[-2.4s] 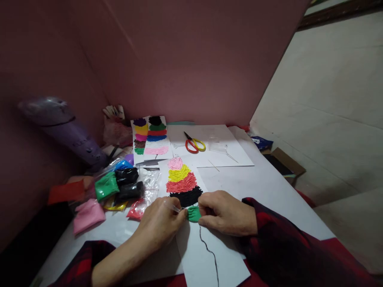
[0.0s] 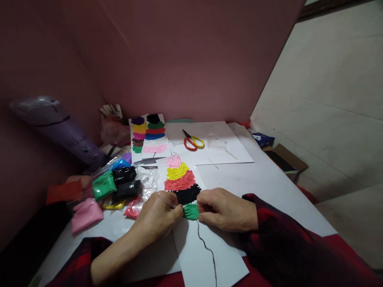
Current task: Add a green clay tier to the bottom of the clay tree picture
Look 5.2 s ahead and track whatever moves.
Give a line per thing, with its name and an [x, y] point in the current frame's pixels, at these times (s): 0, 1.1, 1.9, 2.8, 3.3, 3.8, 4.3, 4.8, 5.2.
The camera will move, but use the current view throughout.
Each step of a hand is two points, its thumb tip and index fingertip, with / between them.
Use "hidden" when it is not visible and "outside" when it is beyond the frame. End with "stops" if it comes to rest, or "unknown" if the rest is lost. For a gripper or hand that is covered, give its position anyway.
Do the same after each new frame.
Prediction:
left hand: [180, 207]/[174, 215] [188, 209]/[180, 220] [180, 213]/[173, 222] [184, 214]/[176, 222] [184, 218]/[178, 227] [173, 217]/[169, 225] [176, 205]/[171, 213] [184, 204]/[178, 212] [181, 207]/[177, 214]

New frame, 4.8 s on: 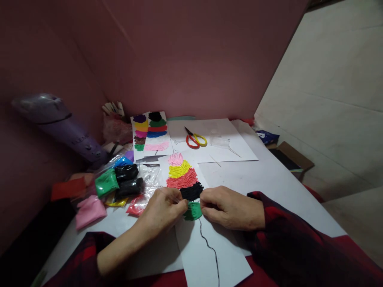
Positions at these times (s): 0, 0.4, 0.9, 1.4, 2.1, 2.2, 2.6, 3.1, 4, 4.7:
small clear plastic fork: [186, 203] [185, 204] [180, 205] [180, 201] [184, 204] [182, 204] [176, 204] [181, 206] [178, 209] [170, 205]
left hand: [186, 202]/[180, 211] [183, 205]/[179, 212] [175, 205]/[171, 213] [178, 200]/[172, 209] [179, 205]/[175, 212] [178, 205]/[173, 212] [172, 205]/[166, 213] [179, 208]/[174, 217] [176, 211]/[170, 221] [168, 207]/[162, 214]

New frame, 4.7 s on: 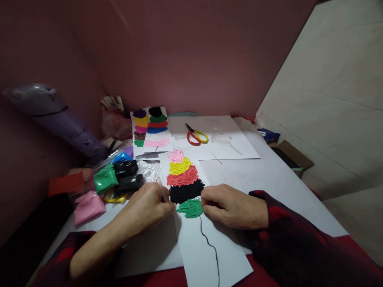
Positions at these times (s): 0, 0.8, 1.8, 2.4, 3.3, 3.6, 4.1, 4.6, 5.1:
small clear plastic fork: [171, 202] [179, 208] [186, 208] [178, 206] [178, 207] [172, 204] [174, 203] [179, 202] [175, 202]
clear plastic fork handle piece: hidden hidden hidden [168, 192] [168, 191] [160, 184] [164, 182] [163, 181] [166, 179]
left hand: [168, 204]/[162, 211] [178, 214]/[172, 222] [188, 210]/[181, 222] [178, 212]/[171, 221] [176, 215]/[170, 225] [172, 208]/[164, 218] [173, 205]/[166, 214] [177, 202]/[173, 212] [171, 203]/[165, 212]

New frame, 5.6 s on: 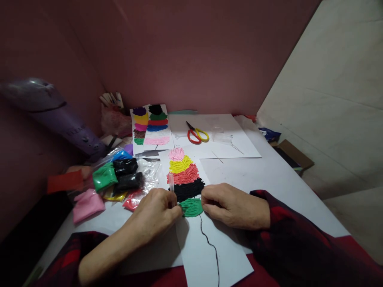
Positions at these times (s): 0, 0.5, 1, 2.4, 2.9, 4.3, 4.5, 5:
clear plastic fork handle piece: [171, 183] [169, 180] [169, 180] hidden hidden [222, 169] stops
left hand: [180, 207]/[173, 220] [177, 205]/[170, 217] [171, 208]/[165, 217] [180, 198]/[172, 209] [182, 205]/[173, 216] [176, 203]/[167, 214] [181, 207]/[172, 217] [176, 205]/[168, 215]
right hand: [208, 205]/[211, 213] [209, 206]/[212, 214] [209, 205]/[212, 214] [213, 166]/[210, 166] [204, 181]/[204, 186] [199, 195]/[211, 205] stops

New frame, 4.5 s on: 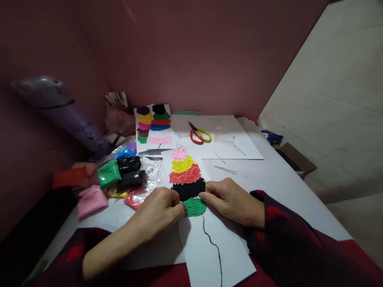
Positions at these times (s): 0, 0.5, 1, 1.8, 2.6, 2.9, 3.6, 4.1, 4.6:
small clear plastic fork: [183, 203] [180, 202] [176, 200] [180, 201] [183, 203] [182, 203] [176, 202] [182, 188] hidden
left hand: [183, 205]/[174, 214] [178, 203]/[170, 213] [171, 200]/[164, 209] [175, 201]/[169, 211] [184, 204]/[175, 214] [182, 205]/[173, 215] [171, 202]/[164, 212] [179, 185]/[168, 203] [193, 209]/[187, 223]
right hand: [201, 194]/[213, 204] [201, 194]/[213, 205] [202, 194]/[213, 204] [201, 194]/[212, 204] [202, 195]/[214, 204] [202, 195]/[213, 204] [202, 195]/[212, 205] [202, 192]/[214, 205] [201, 211]/[189, 211]

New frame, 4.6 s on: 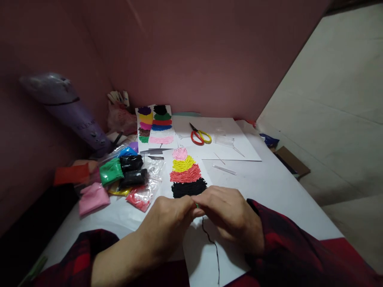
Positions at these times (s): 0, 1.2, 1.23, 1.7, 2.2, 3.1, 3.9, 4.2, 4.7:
left hand: [196, 206]/[190, 220] [209, 263]/[208, 260] [208, 262]/[208, 260] [200, 257]/[213, 255] [208, 256]/[213, 252] [207, 255]/[214, 254] [204, 255]/[212, 253] [209, 257]/[212, 255] [200, 255]/[213, 257]
right hand: [204, 208]/[193, 208] [204, 199]/[204, 200] [204, 199]/[205, 200] [203, 201]/[205, 202] [206, 200]/[205, 204] [203, 196]/[205, 198] [208, 196]/[206, 199] [210, 193]/[209, 197] [203, 205]/[204, 208]

